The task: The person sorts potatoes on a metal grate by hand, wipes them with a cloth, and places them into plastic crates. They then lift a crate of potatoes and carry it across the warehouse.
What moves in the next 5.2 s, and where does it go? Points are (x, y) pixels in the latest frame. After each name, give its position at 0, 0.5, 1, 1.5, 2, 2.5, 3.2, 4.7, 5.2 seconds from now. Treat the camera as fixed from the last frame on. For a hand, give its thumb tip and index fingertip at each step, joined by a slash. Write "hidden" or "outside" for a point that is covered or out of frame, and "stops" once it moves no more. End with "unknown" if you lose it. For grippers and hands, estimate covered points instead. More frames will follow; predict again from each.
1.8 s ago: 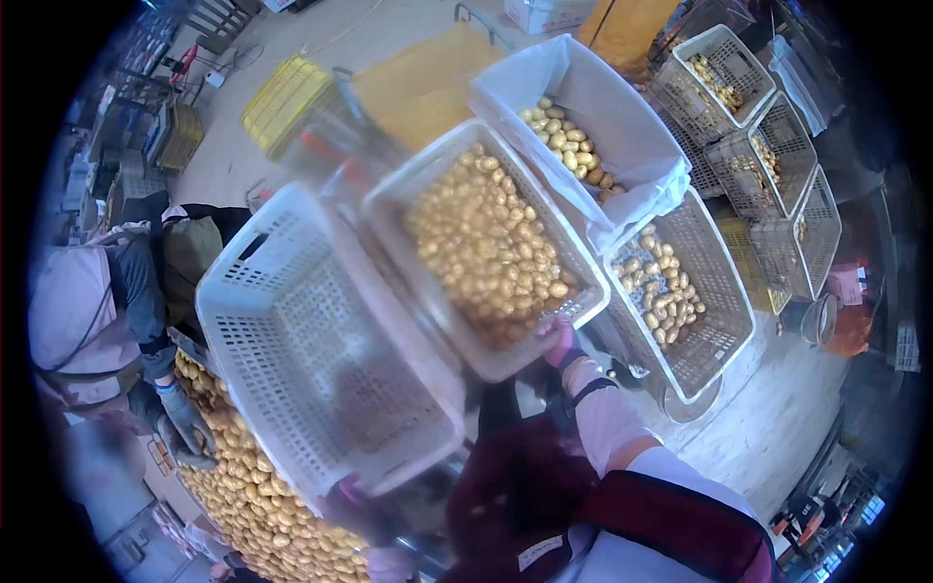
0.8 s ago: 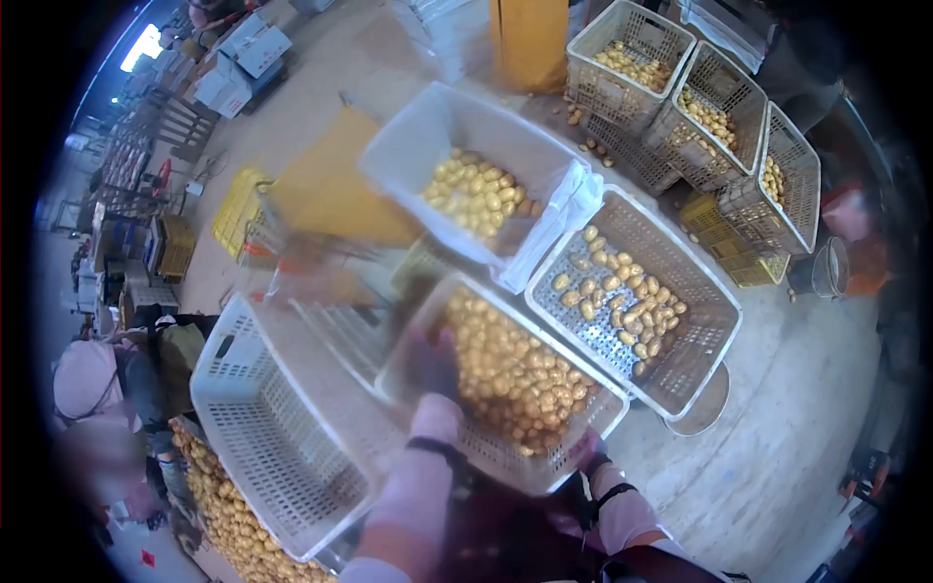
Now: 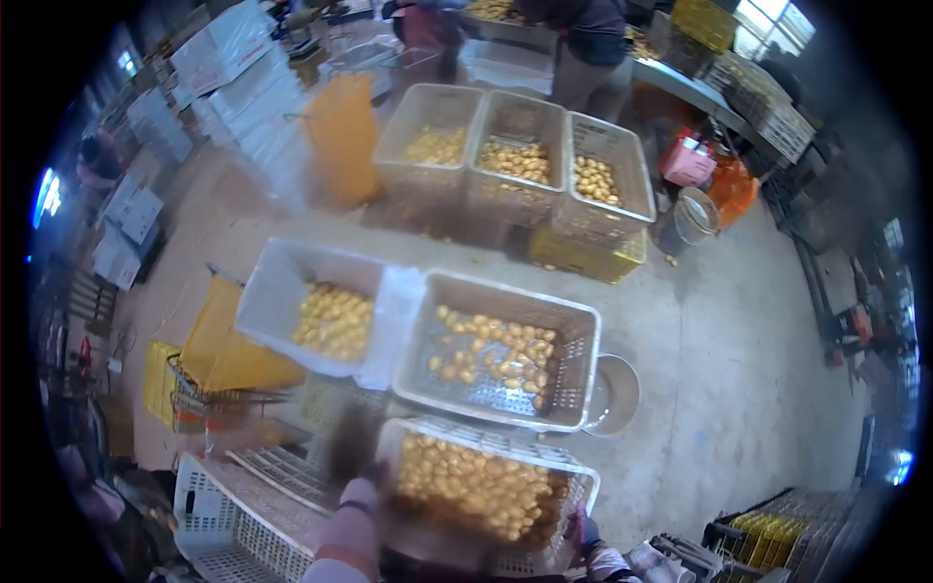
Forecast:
white plastic crate full of potatoes: (485, 493) (612, 534) (685, 512) (762, 454) (795, 360) (765, 237) (658, 147) (244, 131) (180, 173)
left hand: (378, 458)/(376, 463) (512, 494)/(512, 513) (625, 437)/(623, 451) (761, 385)/(744, 399) (782, 300)/(769, 319) (743, 207)/(729, 221) (638, 213)/(645, 222) (174, 198)/(195, 192) (140, 253)/(156, 244)
right hand: (583, 502)/(570, 517) (716, 514)/(686, 535) (762, 536)/(740, 549) (801, 505)/(784, 514) (838, 399)/(827, 412) (816, 238)/(815, 254) (668, 98)/(671, 115) (294, 76)/(304, 81) (206, 120)/(217, 123)

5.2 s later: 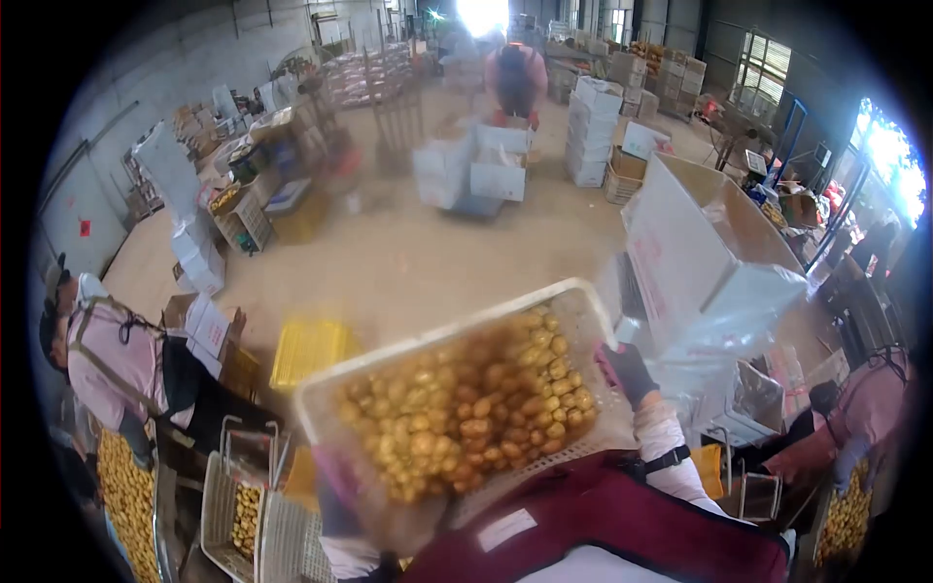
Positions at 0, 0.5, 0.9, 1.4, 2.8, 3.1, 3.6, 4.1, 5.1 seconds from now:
white plastic crate full of potatoes: (466, 411) (463, 251) (473, 173) (525, 138) (562, 101) (550, 93) (543, 73) (536, 66) (560, 69)
left hand: (310, 451)/(342, 458) (336, 289)/(353, 296) (388, 168)/(398, 182) (474, 122)/(476, 130) (524, 86)/(529, 94) (510, 89)/(517, 95) (508, 73)/(510, 81) (503, 63)/(507, 69) (533, 61)/(534, 66)
right hand: (597, 343)/(601, 365) (539, 218)/(547, 234) (548, 173)/(550, 188) (590, 151)/(588, 161) (604, 108)/(605, 113) (584, 93)/(587, 98) (570, 72)/(571, 75) (561, 66)/(562, 70) (586, 74)/(585, 77)

